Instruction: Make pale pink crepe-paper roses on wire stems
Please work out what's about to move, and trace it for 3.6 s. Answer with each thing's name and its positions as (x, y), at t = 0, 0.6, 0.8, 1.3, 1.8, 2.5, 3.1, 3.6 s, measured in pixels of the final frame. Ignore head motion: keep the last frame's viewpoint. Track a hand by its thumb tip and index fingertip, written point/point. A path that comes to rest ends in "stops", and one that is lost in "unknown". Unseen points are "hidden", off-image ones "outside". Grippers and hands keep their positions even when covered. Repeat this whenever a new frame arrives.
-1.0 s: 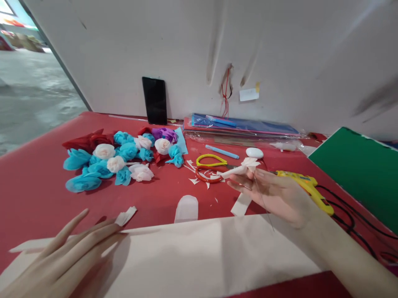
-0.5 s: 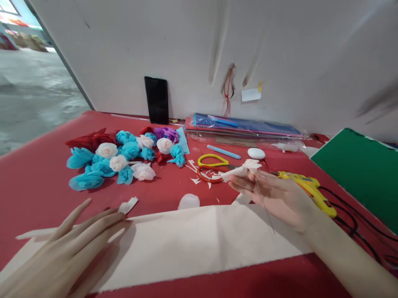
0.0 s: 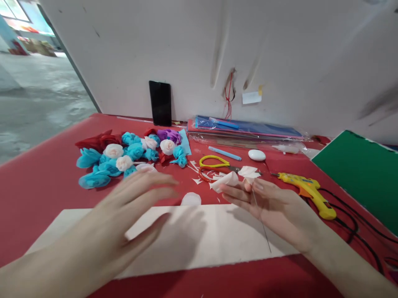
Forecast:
pale pink paper rose on wire stem: (249, 173) (263, 228) (255, 233) (266, 216) (255, 213) (261, 214) (256, 210) (253, 198)
pale pink crepe-paper petal: (225, 181) (236, 180) (238, 184) (242, 195) (248, 193) (255, 194) (256, 190) (254, 184)
left hand: (158, 208)/(173, 199) (224, 176)/(230, 189) (219, 179)/(232, 187) (237, 200)/(237, 199) (249, 202)/(258, 212) (262, 217)/(280, 217) (263, 220)/(270, 211) (251, 214)/(262, 202)
right hand: (251, 179)/(249, 189) (264, 237)/(248, 224) (249, 226)/(239, 221) (247, 208)/(247, 205) (243, 200)/(245, 203) (239, 204)/(245, 208) (234, 215)/(253, 186) (240, 209)/(247, 213)

